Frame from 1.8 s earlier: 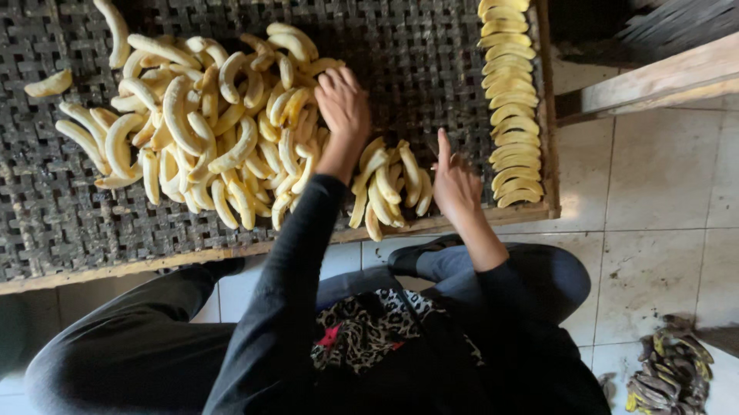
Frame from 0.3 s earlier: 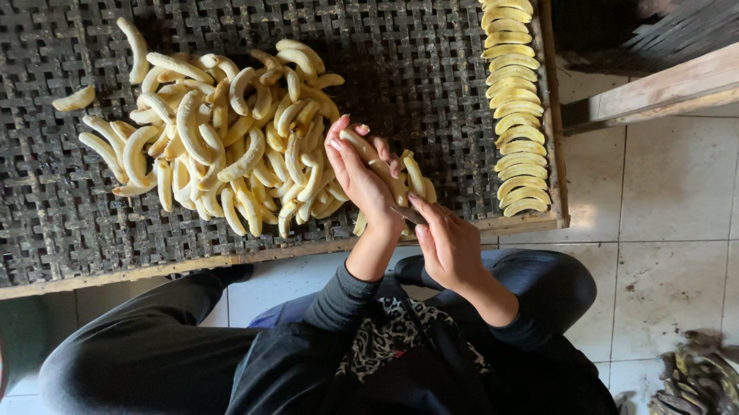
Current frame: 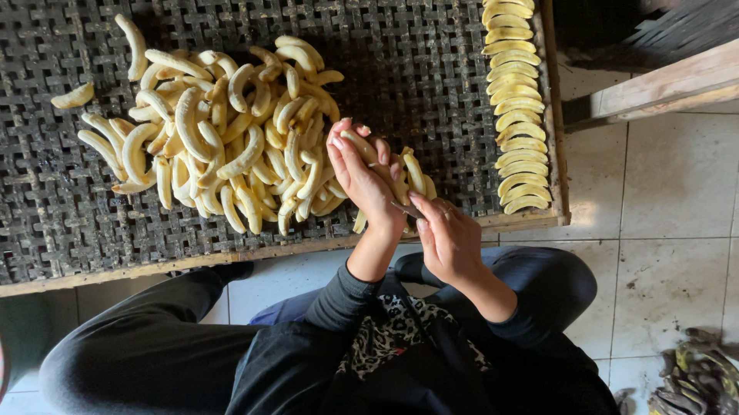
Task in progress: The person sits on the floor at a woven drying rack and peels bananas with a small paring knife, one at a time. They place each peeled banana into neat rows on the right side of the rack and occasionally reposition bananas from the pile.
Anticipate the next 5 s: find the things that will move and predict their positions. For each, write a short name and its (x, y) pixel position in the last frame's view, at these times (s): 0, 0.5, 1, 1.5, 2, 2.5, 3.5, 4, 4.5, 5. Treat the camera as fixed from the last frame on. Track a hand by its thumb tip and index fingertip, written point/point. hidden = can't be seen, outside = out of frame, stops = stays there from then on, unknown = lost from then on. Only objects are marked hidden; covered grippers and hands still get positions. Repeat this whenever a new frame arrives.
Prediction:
paring knife with turquoise handle: (406, 210) (415, 198) (407, 174) (400, 153) (308, 113) (244, 119) stops
peeled banana half: (367, 156) (388, 176) (407, 186) (409, 199) (343, 210) (367, 206) (470, 213) (466, 214) (477, 213) (477, 213)
peeled banana half: hidden hidden hidden hidden hidden hidden (450, 183) (452, 188) (473, 181) (467, 187)
left hand: (338, 139)/(347, 123) (363, 143)/(375, 131) (391, 147)/(404, 140) (396, 157)/(413, 147) (345, 162)/(367, 149) (361, 169)/(374, 151) (446, 193)/(436, 187) (446, 195)/(436, 185) (466, 183)/(472, 184) (445, 236)/(435, 205)
right hand: (422, 218)/(415, 193) (427, 211)/(420, 184) (423, 196)/(424, 166) (416, 180)/(421, 157) (336, 119)/(328, 105) (363, 180)/(366, 148) (487, 202)/(481, 197) (467, 208)/(459, 201) (468, 189)/(463, 172) (451, 182)/(447, 180)

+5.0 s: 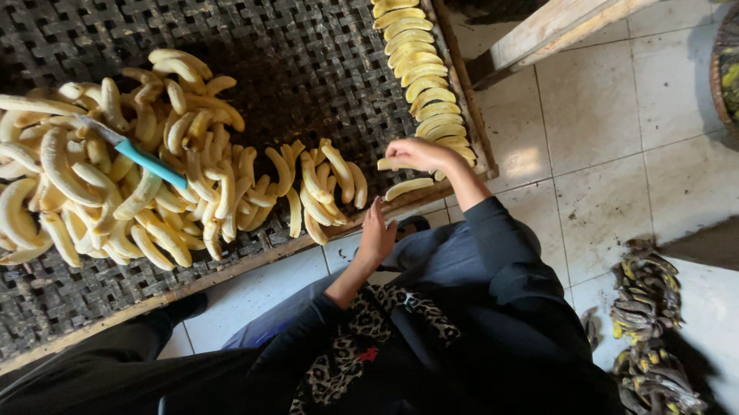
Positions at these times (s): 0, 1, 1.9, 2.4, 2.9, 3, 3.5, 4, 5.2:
peeled banana half: (396, 164) (408, 177) stops
banana slice: hidden (327, 155) (401, 161) (404, 167) stops
banana slice: (359, 182) (359, 182) (359, 182) (359, 182) (359, 182) (363, 183) (366, 171) (402, 154) (408, 158)
banana slice: hidden hidden (343, 170) (343, 170) (343, 170) (343, 170) (343, 170) (343, 170) (384, 136)
left hand: (396, 216)/(379, 188) (405, 216)/(394, 195) (397, 212)/(387, 190) (399, 213)/(386, 188) (402, 216)/(391, 194) (401, 217)/(392, 198) (400, 218)/(395, 203) (394, 198)/(388, 183) (400, 204)/(396, 183)
right hand: (387, 162)/(384, 161) (334, 163)/(342, 154) (408, 155)/(410, 150) (406, 159)/(402, 155) (362, 176)/(366, 160) (353, 189)/(358, 157) (364, 169)/(365, 154) (411, 155)/(409, 145) (376, 130)/(371, 127)

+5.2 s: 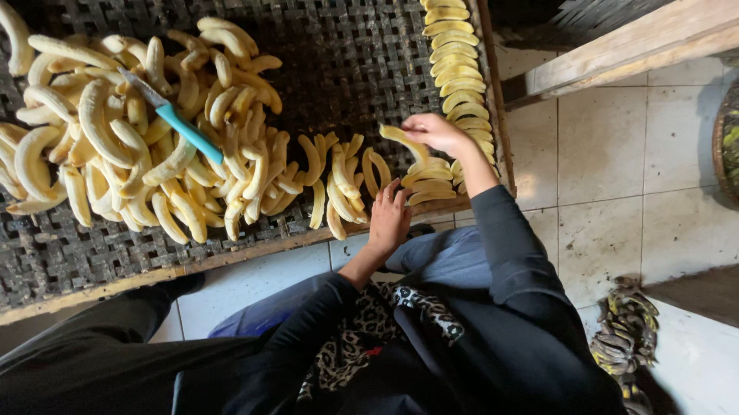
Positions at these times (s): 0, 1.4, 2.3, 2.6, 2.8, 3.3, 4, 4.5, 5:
banana slice: (406, 141) (423, 154) stops
banana slice: hidden (413, 153) (429, 151) hidden hidden hidden hidden hidden hidden
banana slice: (382, 167) (382, 167) (374, 173) (414, 139) (416, 143) (425, 139) stops
banana slice: (368, 172) (368, 172) (368, 172) (368, 172) (368, 172) (369, 174) (374, 191) (403, 130) (419, 129)
left hand: (409, 210)/(408, 188) (410, 205)/(395, 178) (410, 215)/(408, 201) (411, 214)/(409, 203) (408, 214)/(406, 202) (406, 215)/(404, 203) (402, 216)/(400, 202) (406, 219)/(405, 207) (406, 219)/(406, 206)
right hand: (399, 133)/(393, 130) (407, 147)/(400, 143) (368, 168)/(367, 159) (404, 130)/(402, 131) (406, 137)/(403, 136) (353, 167)/(361, 144) (380, 190)/(371, 172) (401, 130)/(400, 126) (419, 122)/(414, 116)

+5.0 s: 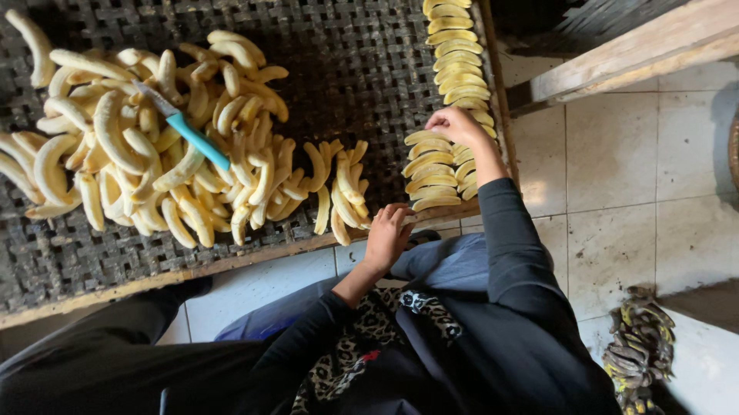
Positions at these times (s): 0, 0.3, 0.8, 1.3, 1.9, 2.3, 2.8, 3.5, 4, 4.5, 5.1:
banana slice: hidden hidden (358, 188) (391, 126) (417, 126) (426, 124) stops
banana slice: hidden hidden hidden (363, 173) (363, 173) (363, 173) (363, 173) (363, 173) (363, 170) (363, 170) (410, 109)
left hand: (412, 226)/(412, 212) (413, 225)/(414, 212) (414, 228)/(412, 213) (408, 226)/(408, 213) (410, 225)/(410, 214) (411, 227)/(411, 214) (412, 232)/(409, 220) (376, 178)/(350, 179) (370, 176)/(355, 177) (369, 177)/(355, 178) (403, 108)/(399, 103)
right hand: (424, 129)/(420, 124) (360, 165)/(367, 145) (358, 162)/(367, 168) (403, 120)/(395, 119) (414, 116)/(408, 113) (377, 144)/(379, 135) (347, 208)/(347, 184) (347, 137)/(353, 127) (342, 162)/(347, 148) (345, 159)/(350, 134) (419, 96)/(420, 93)

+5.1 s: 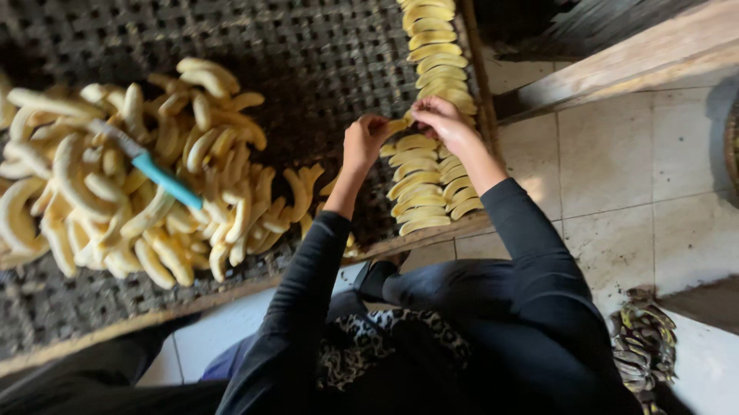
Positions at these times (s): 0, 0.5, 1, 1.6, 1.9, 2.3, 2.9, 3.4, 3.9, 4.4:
banana slice: hidden hidden hidden hidden hidden hidden (336, 187) (346, 171) (394, 113) (404, 117)
left hand: (391, 121)/(386, 116) (393, 121)/(399, 113) (393, 128)/(397, 117) (304, 166)/(304, 155) (322, 200)/(316, 187) (332, 203)/(325, 193) (327, 208)/(325, 203) (326, 217)/(310, 209) (331, 221)/(309, 215) (340, 217)/(316, 214)
right hand: (407, 108)/(407, 105) (419, 121)/(418, 116) (424, 127)/(419, 116) (344, 207)/(345, 186) (334, 200)/(348, 166) (349, 188)/(343, 153) (339, 194)/(341, 144) (348, 168)/(349, 154) (388, 103)/(385, 99) (353, 158)/(355, 148)

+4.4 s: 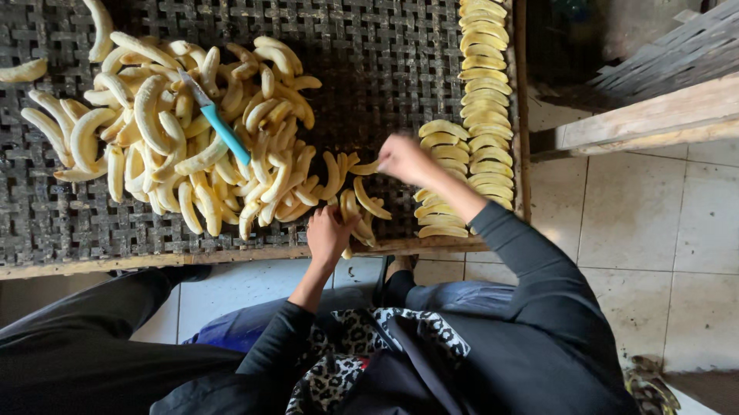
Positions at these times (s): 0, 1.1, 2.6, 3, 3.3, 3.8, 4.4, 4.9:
banana slice: (369, 202) (439, 116) stops
banana slice: hidden (357, 191) (429, 110) (442, 107) stops
banana slice: hidden (348, 191) (355, 160) (367, 156) (389, 132) (435, 104) stops
banana slice: hidden hidden (369, 234) (369, 234) (366, 210) (361, 175) (356, 133) (412, 102)
banana slice: hidden hidden hidden hidden hidden hidden (353, 136) (377, 132)
left hand: (359, 217)/(337, 210) (358, 208)/(348, 195) (370, 169)/(365, 159) (355, 161)/(380, 166) (385, 193)/(363, 186) (378, 228)/(376, 217) (359, 131)/(358, 127) (352, 128)/(357, 124)
right hand: (384, 164)/(387, 156) (446, 112)/(446, 104) (421, 106)/(416, 107) (393, 130)/(388, 109) (395, 125)/(390, 122) (447, 97)/(445, 92) (370, 139)/(371, 132) (415, 98)/(411, 99)

